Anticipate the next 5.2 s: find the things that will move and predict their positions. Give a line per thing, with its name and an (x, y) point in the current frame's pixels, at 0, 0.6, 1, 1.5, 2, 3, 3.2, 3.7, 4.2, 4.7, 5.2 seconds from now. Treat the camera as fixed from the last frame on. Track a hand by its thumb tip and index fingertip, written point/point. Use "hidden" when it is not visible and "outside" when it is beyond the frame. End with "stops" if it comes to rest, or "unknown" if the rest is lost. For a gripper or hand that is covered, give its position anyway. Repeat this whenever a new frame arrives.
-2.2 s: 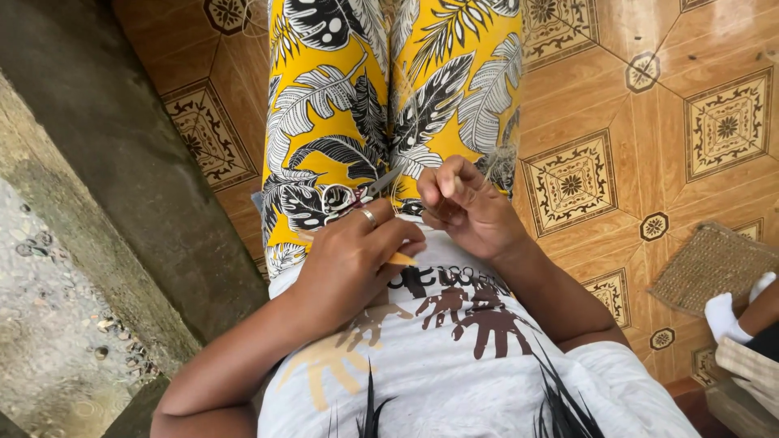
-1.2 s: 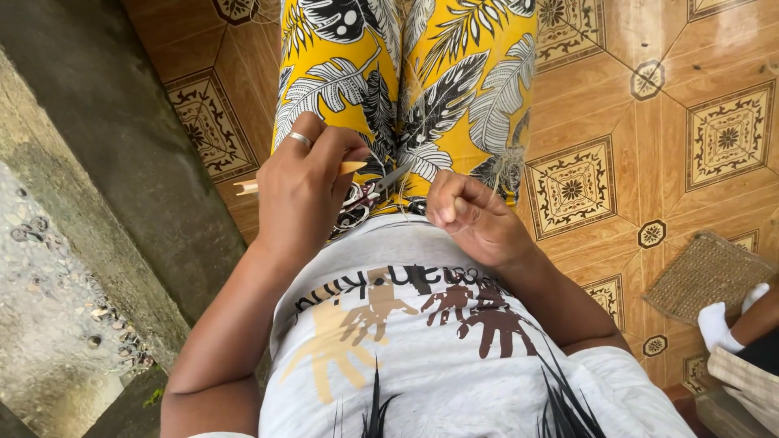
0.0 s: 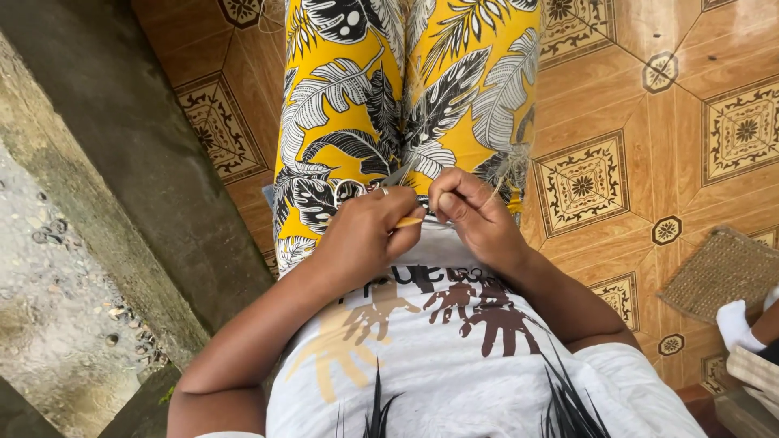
wooden netting needle: (392, 225) (385, 214) (373, 205) (319, 207) (302, 195) (321, 169) (326, 172) (271, 181) (343, 209) (349, 180) (307, 192)
tangle of thin pale netting twine: (509, 165) (509, 167) (514, 163) (406, 165) (385, 141) (397, 131) (405, 126) (408, 119) (417, 124) (434, 150) (415, 173)
left hand: (426, 214)/(407, 227) (414, 205)/(401, 221) (399, 192)/(390, 214) (353, 192)/(344, 216) (338, 176)/(341, 190) (359, 159)/(366, 182) (361, 156)/(367, 169) (359, 137)/(342, 128) (389, 197)/(420, 206) (333, 97)/(374, 54) (311, 166)/(333, 129)
right hand: (441, 194)/(432, 208) (442, 198)/(434, 214) (446, 198)/(428, 196) (384, 264)/(369, 286) (414, 225)/(387, 190) (447, 169)/(416, 150) (473, 159)/(448, 133) (451, 165)/(457, 172) (475, 159)/(475, 148) (526, 219)/(523, 227) (515, 182)/(512, 180)

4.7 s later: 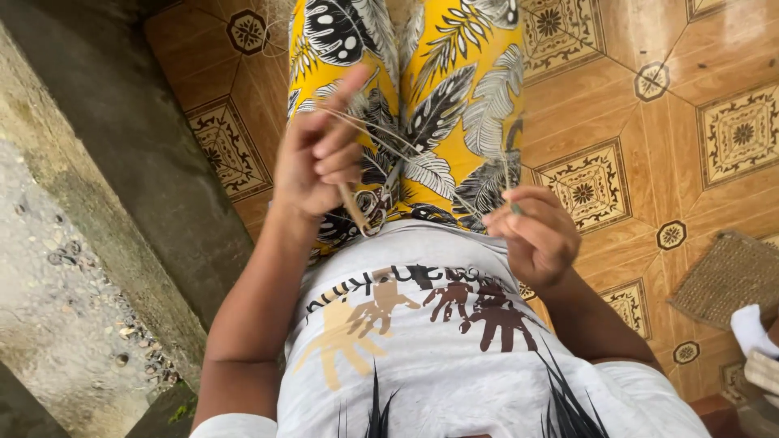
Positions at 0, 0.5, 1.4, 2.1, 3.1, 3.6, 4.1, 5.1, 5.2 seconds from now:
wooden netting needle: (343, 189) (305, 202) (288, 201) (295, 204) (340, 240) (362, 206) (368, 210) (372, 206) (378, 205)
tangle of thin pale netting twine: (420, 158) (406, 182) (393, 191) (394, 196) (482, 185) (487, 187) stops
left hand: (326, 114)/(362, 74) (309, 178)/(328, 143) (300, 182)/(315, 167) (312, 191)/(334, 157) (342, 270)/(361, 225) (356, 202)/(350, 204) (364, 206)/(361, 205) (369, 204)/(367, 200) (378, 206)/(370, 199)
right hand: (509, 220)/(505, 227) (501, 187)/(498, 185) (473, 171)/(465, 169) (411, 207)/(398, 202) (430, 204)/(422, 200) (421, 215)/(411, 214) (421, 212)/(412, 217) (425, 217)/(418, 224) (425, 218)/(416, 224)

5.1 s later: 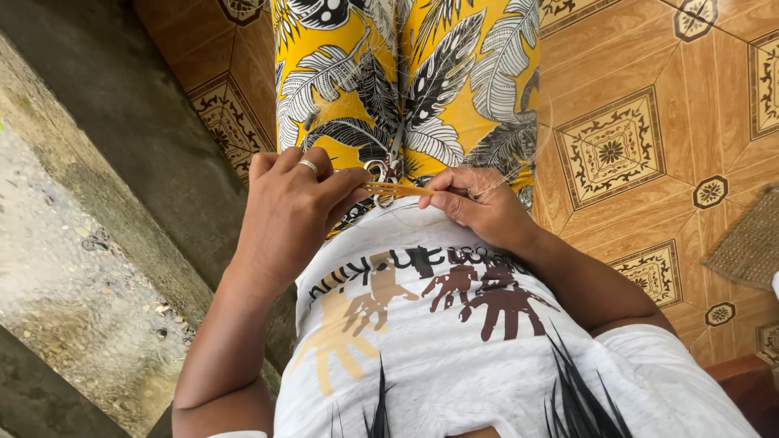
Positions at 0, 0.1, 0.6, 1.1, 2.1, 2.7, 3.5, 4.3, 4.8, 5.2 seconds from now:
wooden netting needle: (369, 187) (375, 186) (408, 194) (420, 189) (407, 184) (338, 269) (317, 176) (228, 261) (359, 191) (356, 211)
tangle of thin pale netting twine: (502, 161) (501, 161) (499, 160) (498, 152) (497, 148) (497, 156) (489, 137) (494, 146) stops
left hand: (365, 185)/(364, 181) (375, 188)/(367, 180) (409, 203)/(386, 177) (423, 202)/(408, 164) (428, 215)/(449, 214) (305, 313)/(318, 297) (349, 194)/(346, 151) (161, 270)/(244, 250) (414, 238)/(387, 166) (393, 227)/(376, 189)
right hand: (430, 196)/(422, 203) (429, 196)/(420, 203) (431, 195)/(422, 201) (426, 192)/(428, 206) (429, 195)/(430, 203) (435, 168)/(401, 182) (466, 129)/(420, 104) (432, 172)/(413, 130) (436, 172)/(413, 133) (437, 169)/(418, 128)

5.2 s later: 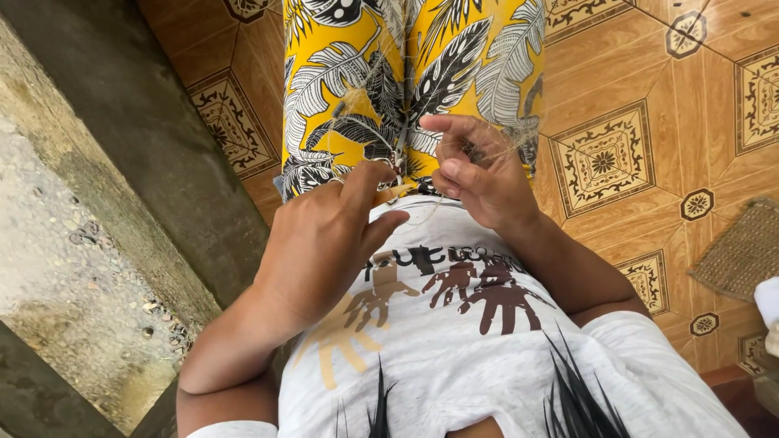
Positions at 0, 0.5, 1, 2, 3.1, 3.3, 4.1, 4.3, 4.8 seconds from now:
wooden netting needle: (365, 201) (356, 186) (370, 183) (329, 153) (322, 234) (334, 238) (366, 242) (353, 229) (336, 252)
tangle of thin pale netting twine: (497, 146) (501, 149) (500, 160) (487, 164) (455, 140) (453, 135) (443, 147) (457, 144) (466, 143)
left hand: (401, 218)/(385, 180) (421, 194)/(392, 135) (431, 179)/(415, 129) (385, 143)/(387, 108) (378, 229)/(369, 231) (386, 234)/(385, 230) (407, 236)/(409, 213) (395, 235)/(392, 191) (370, 242)/(356, 246)
right hand: (445, 163)/(428, 123) (433, 174)/(418, 131) (418, 190)/(403, 151) (415, 194)/(397, 156) (445, 211)/(455, 213) (434, 218)/(436, 194) (444, 227)/(437, 225) (475, 213)/(468, 218) (476, 183)/(477, 186)

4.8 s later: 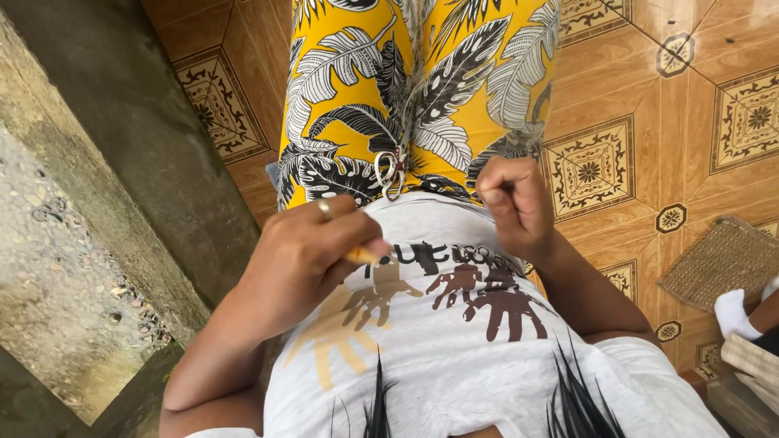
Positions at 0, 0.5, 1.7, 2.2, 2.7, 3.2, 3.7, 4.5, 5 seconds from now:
wooden netting needle: (347, 251) (356, 207) (323, 135) (300, 104) (283, 177) (285, 176) (298, 176) (315, 182) (315, 175)
tangle of thin pale netting twine: (487, 146) (492, 140) (426, 99) (422, 98) (409, 127) (399, 115) (401, 110) (399, 112) (398, 118)
left hand: (384, 242)/(368, 245) (394, 191)/(400, 134) (330, 129)/(328, 87) (377, 91)/(377, 95) (334, 158)/(345, 165) (338, 164)/(346, 175) (345, 163)/(349, 177) (357, 169)/(375, 175) (360, 177)/(363, 179)
right hand: (489, 188)/(490, 190) (451, 179)/(447, 176) (446, 191)/(418, 178) (480, 140)/(431, 124) (489, 141)/(463, 152) (469, 153)/(470, 152) (449, 158)/(450, 146) (471, 129)/(471, 132) (481, 120)/(477, 124)

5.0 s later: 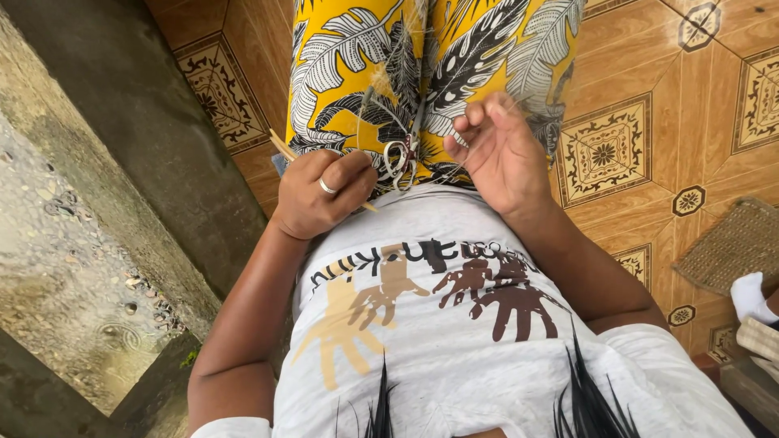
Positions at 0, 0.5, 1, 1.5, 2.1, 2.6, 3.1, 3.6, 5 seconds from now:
wooden netting needle: (321, 173) (322, 169) (322, 170) (321, 171) (324, 170) (264, 190) (376, 144) (384, 122) (466, 224)
tangle of thin pale netting twine: (408, 109) (409, 99) (408, 99) (408, 85) (412, 86) (409, 82) (412, 81) (421, 75) (412, 86)
left hand: (368, 174)/(372, 175) (370, 165)/(371, 172) (369, 164)/(369, 173) (366, 161)/(368, 170) (374, 163)/(370, 171) (247, 156)/(251, 124) (375, 148)/(375, 139) (383, 121)/(377, 124) (485, 233)/(498, 224)
right hand: (495, 108)/(491, 113) (498, 111)/(493, 116) (499, 110)/(496, 115) (517, 105)/(484, 104) (445, 119)/(435, 105) (449, 118)/(441, 110) (448, 122)/(442, 114) (443, 130)/(439, 124) (442, 149)/(437, 143)

